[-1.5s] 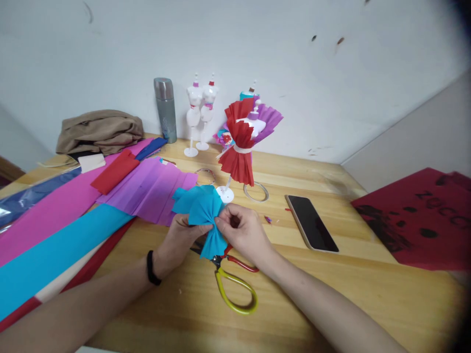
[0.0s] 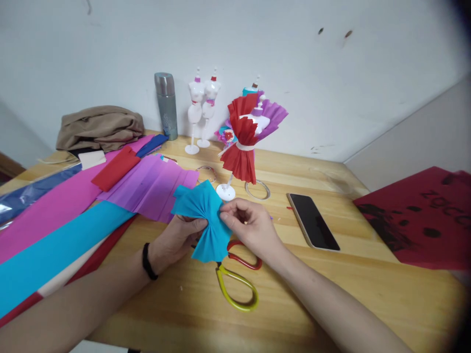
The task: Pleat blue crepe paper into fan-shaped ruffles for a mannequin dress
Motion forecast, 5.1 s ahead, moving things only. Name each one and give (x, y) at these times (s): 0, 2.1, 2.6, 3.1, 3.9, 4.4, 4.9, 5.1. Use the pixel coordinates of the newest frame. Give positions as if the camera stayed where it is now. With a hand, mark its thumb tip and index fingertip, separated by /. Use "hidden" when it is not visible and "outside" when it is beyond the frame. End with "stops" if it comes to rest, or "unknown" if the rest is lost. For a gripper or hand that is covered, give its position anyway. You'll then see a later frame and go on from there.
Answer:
left hand: (210, 220)/(216, 216) (213, 221)/(209, 223) (211, 221)/(213, 218) unknown
right hand: (220, 215)/(221, 218) (217, 216)/(224, 227) (219, 215)/(219, 221) (220, 214)/(224, 225) (216, 215)/(219, 224) (215, 218)/(216, 227) (216, 221)/(208, 229) (216, 221)/(208, 227)

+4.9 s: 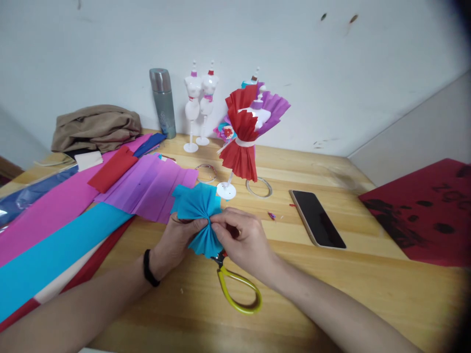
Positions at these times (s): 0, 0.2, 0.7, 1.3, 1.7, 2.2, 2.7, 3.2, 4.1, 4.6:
right hand: (215, 221)/(208, 231) (215, 221)/(207, 228) (219, 210)/(224, 220) (216, 215)/(223, 224) (215, 218)/(223, 232) (216, 218)/(222, 231) (216, 217)/(220, 217) (218, 211)/(229, 222) (217, 213)/(218, 218) (217, 216)/(222, 224)

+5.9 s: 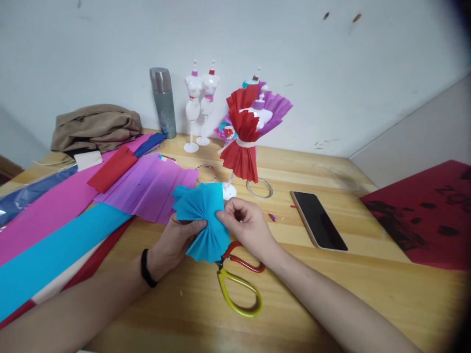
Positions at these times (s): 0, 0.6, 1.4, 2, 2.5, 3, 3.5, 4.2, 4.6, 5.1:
right hand: (217, 212)/(232, 222) (217, 214)/(227, 221) (217, 214)/(223, 222) (215, 216)/(216, 225) (214, 217)/(218, 225) (218, 214)/(220, 220) (214, 220)/(217, 224) (216, 219)/(218, 226) (212, 220)/(216, 228) (211, 220)/(216, 224)

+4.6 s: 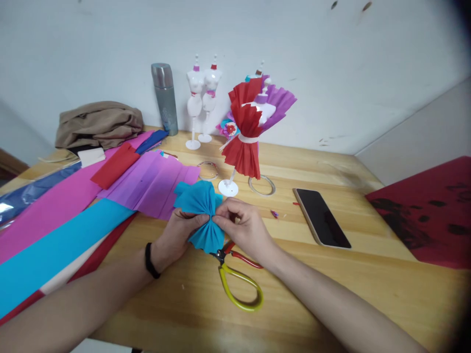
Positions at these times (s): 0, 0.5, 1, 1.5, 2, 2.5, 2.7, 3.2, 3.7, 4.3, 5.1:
pleated blue crepe paper: (202, 213) (202, 214) (202, 213) (202, 212) (203, 212) (206, 214) (207, 215) (204, 215) (203, 219) (205, 218) (197, 180)
left hand: (212, 217)/(211, 213) (211, 215)/(209, 211) (214, 218)/(207, 223) (214, 218)/(206, 223) (213, 217)/(210, 208) (212, 215)/(210, 212) (211, 216)/(210, 208) (212, 215)/(211, 206) (204, 215)/(213, 201) (202, 215)/(211, 205) (195, 163)/(194, 174)
right hand: (214, 216)/(217, 223) (212, 216)/(217, 220) (214, 211)/(221, 218) (212, 213)/(220, 217) (215, 213)/(218, 220) (219, 204)/(226, 217) (220, 203)/(226, 215) (220, 207)/(220, 213) (217, 207)/(228, 216) (222, 203)/(226, 210) (219, 208)/(216, 194)

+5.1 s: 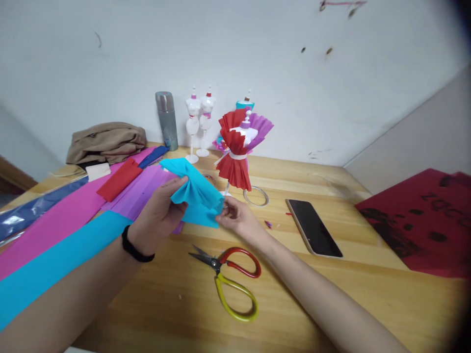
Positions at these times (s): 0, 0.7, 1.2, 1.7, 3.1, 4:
pleated blue crepe paper: (194, 192) (189, 213) (184, 232) (193, 224) (199, 223) (191, 219)
right hand: (215, 218)/(212, 205) (236, 217)/(223, 205) (216, 213)/(221, 229) (215, 215)/(224, 228) (217, 212)/(221, 219) (222, 211)/(218, 209)

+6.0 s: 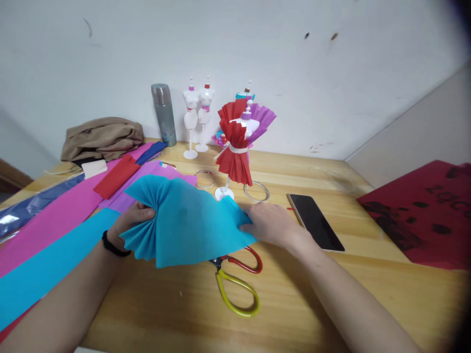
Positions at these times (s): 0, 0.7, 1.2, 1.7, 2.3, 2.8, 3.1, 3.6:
pleated blue crepe paper: (184, 224) (196, 224) (198, 222) stops
left hand: (158, 212)/(166, 205) (192, 218)/(200, 210) (197, 217)/(201, 209) (200, 223)/(206, 215) (199, 223)/(207, 215) (197, 222)/(205, 216) (197, 221)/(204, 215) (197, 218)/(203, 212)
right hand: (246, 223)/(251, 223) (211, 225)/(213, 234) (214, 218)/(216, 227) (211, 223)/(215, 229) (213, 218)/(216, 220) (215, 211)/(222, 220) (211, 216)/(220, 226) (215, 214)/(225, 224)

